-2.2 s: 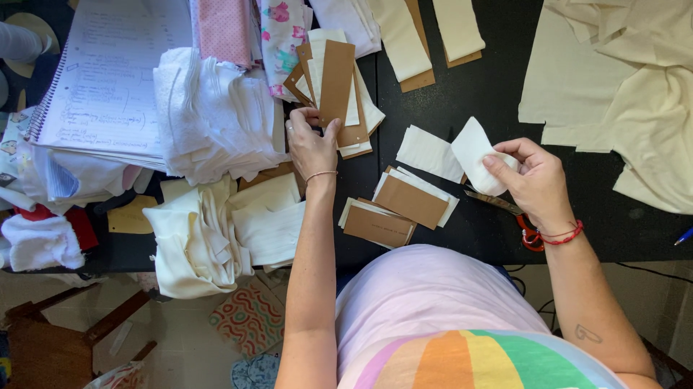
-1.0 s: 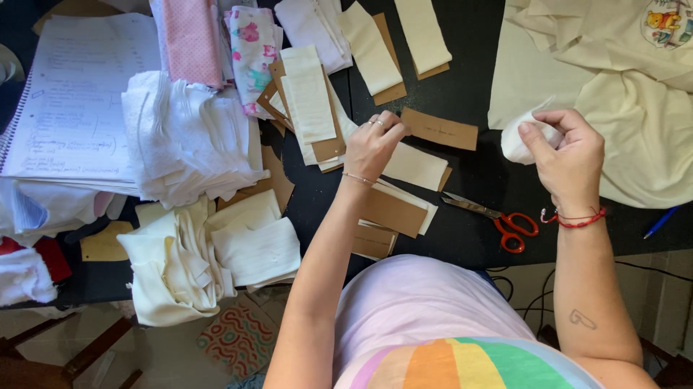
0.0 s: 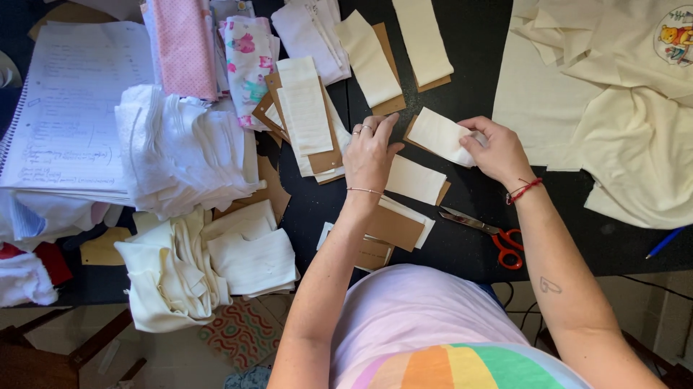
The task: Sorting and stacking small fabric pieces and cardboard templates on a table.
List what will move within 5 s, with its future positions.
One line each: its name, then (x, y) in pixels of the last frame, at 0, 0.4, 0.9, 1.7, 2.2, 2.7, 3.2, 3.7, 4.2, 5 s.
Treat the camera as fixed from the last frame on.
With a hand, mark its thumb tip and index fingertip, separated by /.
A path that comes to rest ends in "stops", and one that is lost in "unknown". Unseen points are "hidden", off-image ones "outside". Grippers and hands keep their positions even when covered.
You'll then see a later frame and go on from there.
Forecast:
cream fabric strip: (368, 59) (368, 59) (361, 45) (453, 3) outside (384, 51) (390, 80) (390, 80) (389, 77) outside
brown cardboard template: (390, 103) (390, 103) (390, 103) (390, 103) (390, 103) (390, 103) (390, 103) (390, 103) (403, 64) outside
cream fabric strip: (422, 39) (422, 39) (422, 39) (422, 39) (422, 39) (422, 39) (425, 33) (419, 36) outside (429, 86)
brown cardboard template: (434, 83) (434, 83) (434, 83) (434, 83) (434, 83) (435, 82) (435, 81) (440, 80) (450, 38) (413, 100)
left hand: (401, 146)/(394, 115) (342, 189)/(346, 179) (345, 200)/(348, 192) (415, 97)/(406, 70) (426, 44)/(420, 48) (346, 11)/(351, 3) (376, 69)/(360, 29) (377, 66)/(365, 36) (377, 63)/(368, 35) outside
right hand: (464, 142)/(459, 126) (449, 146)/(454, 116) (385, 69)/(378, 71) outside outside (414, 70)/(407, 62) (437, 69)/(457, 50) (441, 68)/(440, 66) outside (462, 102)/(449, 89)

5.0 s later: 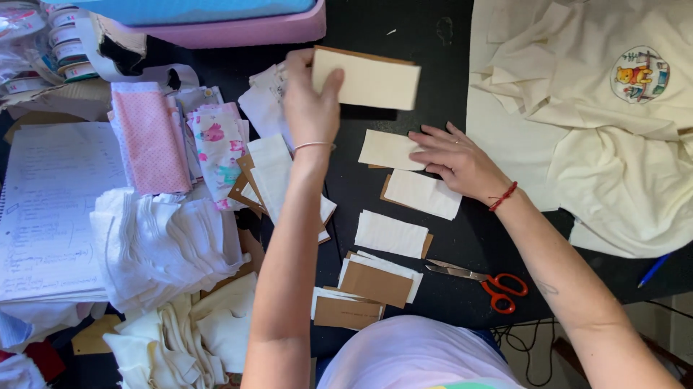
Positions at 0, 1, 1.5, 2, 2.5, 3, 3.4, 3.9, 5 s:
cream fabric strip: (366, 81) (413, 84) stops
brown cardboard template: (366, 56) (415, 74) stops
brown cardboard template: (379, 166) (440, 126) stops
off-white fabric strip: (271, 171) (273, 174) (337, 227) (379, 196) (355, 200) (345, 206) (372, 259) (424, 186) (423, 205)
brown cardboard template: hidden (304, 215) (301, 216) (324, 186) (338, 193) (333, 177) (376, 206) (417, 204) (429, 221)
off-white fabric strip: hidden hidden (269, 206) (269, 206) (269, 206) (269, 206) (269, 206) (269, 206) (327, 216)
brown cardboard template: hidden hidden (253, 156) (253, 156) (253, 156) (253, 156) (253, 156) (253, 156) (346, 210)
left hand: (337, 75)/(319, 60) (302, 213)/(251, 200) (342, 264)/(323, 245) (315, 219)/(291, 215) (324, 220)/(324, 213) (334, 230)/(327, 212) (348, 260)/(355, 243) (329, 207)/(324, 192) (330, 245)/(321, 249)
right hand: (426, 166)/(412, 157) (342, 233)/(331, 222) (321, 217)/(316, 207) (373, 202)/(372, 179) (349, 217)/(357, 187) (348, 229)/(375, 175) (397, 225)/(383, 194) (444, 200)/(461, 177) (362, 235)/(355, 209)

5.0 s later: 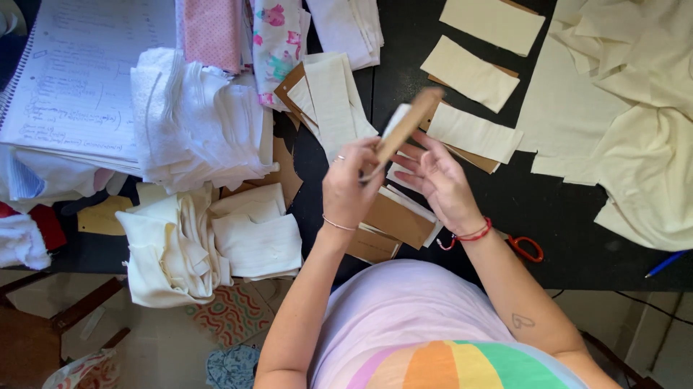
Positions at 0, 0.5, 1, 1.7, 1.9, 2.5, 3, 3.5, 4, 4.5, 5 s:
off-white fabric strip: (394, 124) (414, 147) (444, 139) (459, 139) (476, 88) (492, 34) stops
brown cardboard template: (407, 130) (405, 129) (389, 133) (498, 106) (415, 106) (532, 48) stops
off-white fabric strip: (330, 103) (330, 103) (330, 103) (330, 103) (330, 103) (337, 108) (401, 149) (444, 197) (472, 180) (568, 155) (486, 206)
brown cardboard template: hidden hidden hidden (354, 168) (353, 168) (350, 170) (380, 127) (415, 152) (426, 202) (448, 191) (427, 189)
left hand: (383, 162)/(375, 163) (402, 173)/(390, 135) (382, 166)/(377, 138) (434, 156)/(443, 127) (411, 124)/(409, 98) (345, 130)/(326, 122) (376, 151)/(384, 144) (396, 154)/(408, 151) (427, 228)/(440, 154) (407, 201)/(405, 210) (401, 200)/(412, 203)
right hand: (421, 156)/(412, 134) (406, 166)/(413, 143) (447, 147)/(456, 117) (482, 113)/(510, 69) (504, 69)/(520, 39) (390, 110)/(389, 94) (412, 120)/(428, 103) (452, 183)/(473, 188) (487, 162)/(495, 158) (584, 142)/(608, 140) (483, 190)/(485, 182)

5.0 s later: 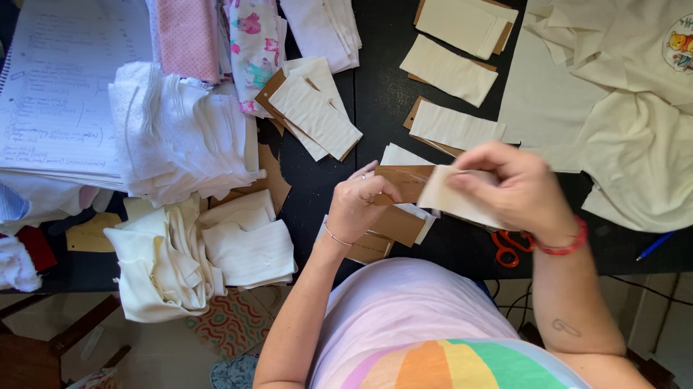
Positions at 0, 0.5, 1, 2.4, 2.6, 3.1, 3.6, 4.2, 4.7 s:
off-white fabric strip: (460, 196) (430, 164) (438, 13) (456, 7) stops
brown cardboard template: (406, 183) (462, 146) (477, 4) outside stops
off-white fabric strip: (315, 115) (315, 115) (315, 115) (370, 170) (427, 162) (484, 121) (520, 26) (448, 74) (444, 81)
brown cardboard template: (270, 91) (270, 91) (270, 91) (270, 91) (270, 91) (326, 134) (452, 69) (429, 47) (429, 47)
white fabric rectangle: hidden hidden hidden hidden hidden (309, 107) (309, 107) (313, 114) (389, 179)
left hand: (382, 196)/(393, 198) (410, 161)/(401, 156) (355, 119)/(348, 105) (356, 171)/(339, 174) (308, 131)/(289, 117) (297, 120)/(282, 121) (421, 53)/(407, 51) (323, 122)/(300, 114) (341, 150)/(332, 149)
right hand: (458, 180)/(460, 172) (435, 164)/(437, 130) (483, 30)/(493, 6) (389, 174)/(386, 167) (422, 167)/(419, 157) (482, 121)/(487, 112) (524, 23)/(533, 16) (475, 96)/(487, 60) (399, 186)/(409, 177)

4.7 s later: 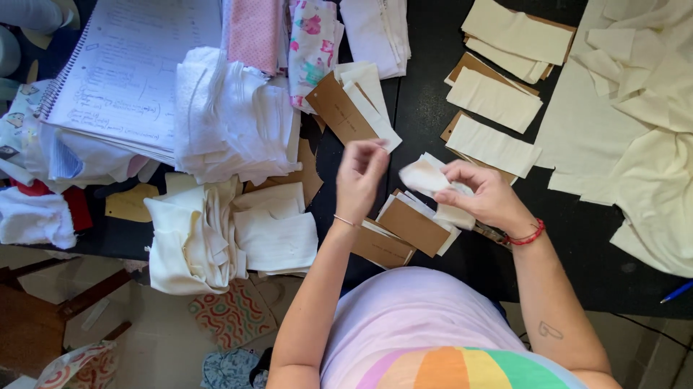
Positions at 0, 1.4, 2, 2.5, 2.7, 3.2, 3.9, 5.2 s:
white fabric rectangle: (430, 184) (450, 189) hidden hidden hidden hidden hidden hidden
white fabric rectangle: (374, 117) (371, 122) (439, 185) (453, 186) hidden hidden hidden hidden
brown cardboard template: hidden (370, 109) (370, 109) (384, 134) (447, 185) (452, 188) stops
off-white fabric strip: (366, 84) (366, 84) (366, 84) (366, 84) (366, 84) (369, 100) (510, 174) (524, 154)
brown cardboard template: hidden hidden hidden hidden hidden (386, 143) (372, 110) (483, 146)
off-white fabric strip: hidden hidden hidden hidden hidden hidden (351, 75) (362, 100)
left hand: (385, 151)/(376, 150) (350, 113)/(335, 94) (374, 136)/(365, 114) (362, 119)/(356, 117) (420, 161)/(417, 157) (389, 137)/(376, 138) (382, 127)/(351, 111) (392, 150)/(389, 135)
right hand: (436, 193)/(446, 186) (467, 188)/(471, 171) (443, 186)/(441, 161) (474, 180)/(479, 157) (452, 194)/(465, 153) (469, 172)/(474, 158) (501, 178)/(506, 171) (509, 151)/(505, 134)

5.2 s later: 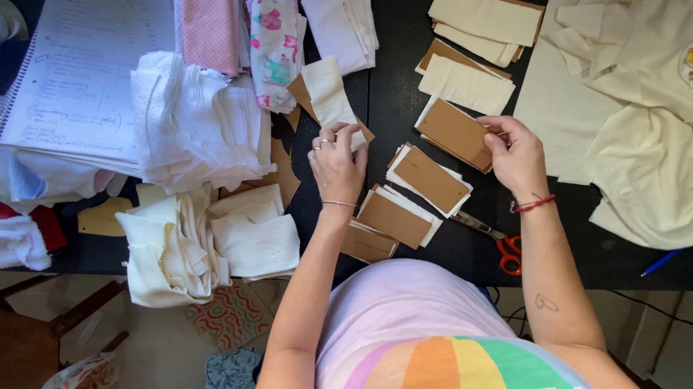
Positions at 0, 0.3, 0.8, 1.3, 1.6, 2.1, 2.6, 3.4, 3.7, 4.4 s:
off-white fabric strip: (330, 97) (326, 96) (465, 141) (452, 82) (417, 87) stops
brown cardboard template: (304, 94) (304, 94) (304, 94) (365, 109) (461, 79) stops
red-handled scissors: (500, 238) (500, 238) (500, 238) (500, 238) (500, 238) (500, 238) (500, 238) (500, 238) (500, 238) (544, 254)
left hand: (365, 146)/(360, 132) (352, 134)/(343, 139) (343, 137)/(312, 119) (357, 119)/(340, 111) (450, 101)/(409, 82) (359, 235)/(362, 257) (340, 368)/(326, 373) (282, 346)/(267, 356) (318, 343)/(298, 349) (452, 328)/(425, 333)
right hand: (483, 139)/(478, 122) (462, 142)/(463, 127) (459, 133)/(456, 118) (498, 95)/(504, 73) (519, 139)/(524, 124) (493, 169)/(497, 175) (326, 310)/(358, 320) (325, 274)/(350, 297) (371, 268)/(382, 272) (547, 269)/(558, 259)

